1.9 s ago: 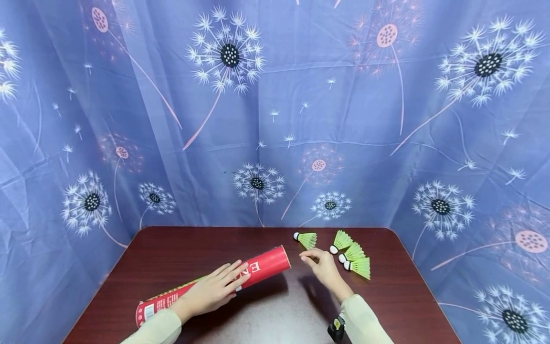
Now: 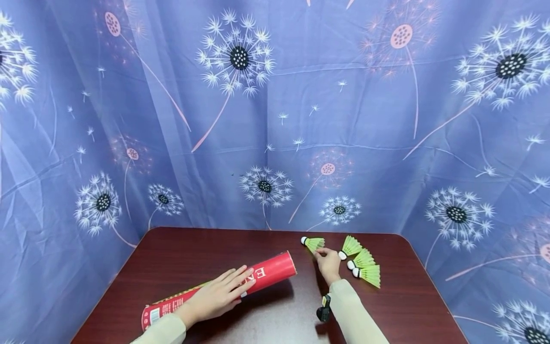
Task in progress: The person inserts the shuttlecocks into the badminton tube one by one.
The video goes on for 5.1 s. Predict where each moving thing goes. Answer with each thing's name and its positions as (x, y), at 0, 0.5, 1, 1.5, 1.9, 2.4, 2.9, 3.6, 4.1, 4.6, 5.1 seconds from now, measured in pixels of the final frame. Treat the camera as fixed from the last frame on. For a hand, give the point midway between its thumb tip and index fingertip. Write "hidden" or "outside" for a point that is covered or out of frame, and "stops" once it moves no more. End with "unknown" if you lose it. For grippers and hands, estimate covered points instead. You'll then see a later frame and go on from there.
yellow-green shuttlecock: (314, 245) (308, 248) (305, 245) (302, 248) (298, 251) (291, 257) (290, 259) hidden hidden hidden hidden
right hand: (318, 251) (318, 252) (318, 250) (317, 251) (312, 257) (303, 264) (301, 264) (292, 267) (296, 269) (325, 262) (371, 259)

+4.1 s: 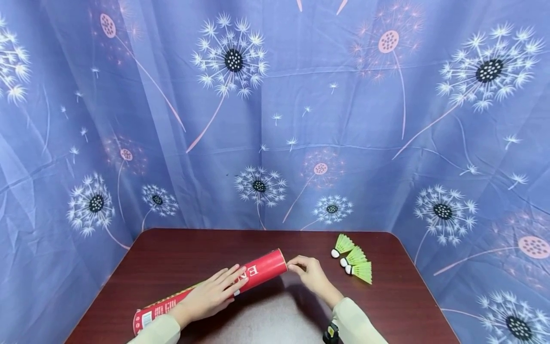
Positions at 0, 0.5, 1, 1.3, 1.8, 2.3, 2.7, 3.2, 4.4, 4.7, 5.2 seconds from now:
yellow-green shuttlecock: (360, 271) (360, 271) (360, 271) (360, 271) (360, 273) (358, 273) (355, 270) (341, 262) (311, 255) (302, 255) (294, 259)
right hand: (290, 267) (318, 259) (363, 256) (376, 261) (374, 277) (373, 276) (370, 275) (356, 267) (326, 259) (317, 260) (305, 263)

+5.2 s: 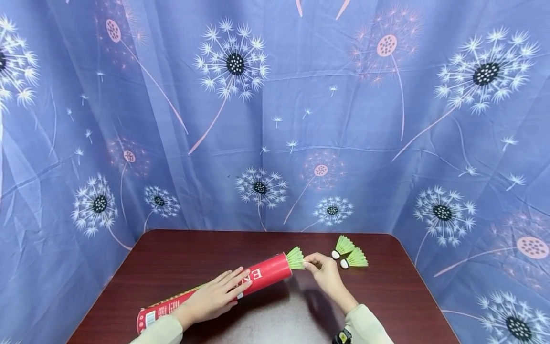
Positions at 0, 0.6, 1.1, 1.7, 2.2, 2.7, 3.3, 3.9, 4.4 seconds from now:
right hand: (305, 264) (299, 268) (297, 270) (293, 271) (300, 268) (293, 271) (313, 261) (369, 254) (368, 264)

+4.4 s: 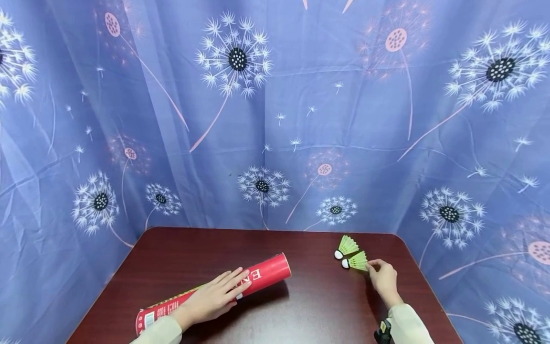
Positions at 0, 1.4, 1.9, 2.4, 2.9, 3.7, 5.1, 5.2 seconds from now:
yellow-green shuttlecock: (356, 262) (329, 260) (311, 263) (299, 264) (293, 265) (291, 268) hidden hidden
right hand: (371, 265) (344, 264) (327, 267) (315, 269) (304, 272) (298, 274) (317, 267) (323, 264)

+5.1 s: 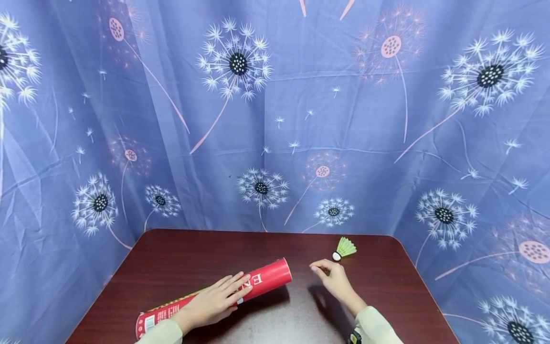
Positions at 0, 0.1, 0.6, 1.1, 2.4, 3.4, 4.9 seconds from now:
yellow-green shuttlecock: (345, 248) (345, 248) (342, 249) (344, 249) (338, 258) (314, 253) (289, 264)
right hand: (315, 268) (321, 265) (349, 248) (354, 249) (351, 260) (328, 254) (297, 268)

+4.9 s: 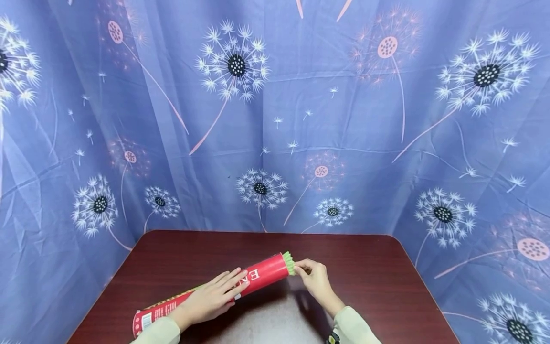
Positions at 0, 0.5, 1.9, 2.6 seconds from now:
red badminton tube: (211, 293) (211, 295) (205, 287) (200, 282)
left hand: (244, 295) (244, 297) (236, 283) (231, 276)
right hand: (296, 268) (290, 270) (309, 270) (304, 272)

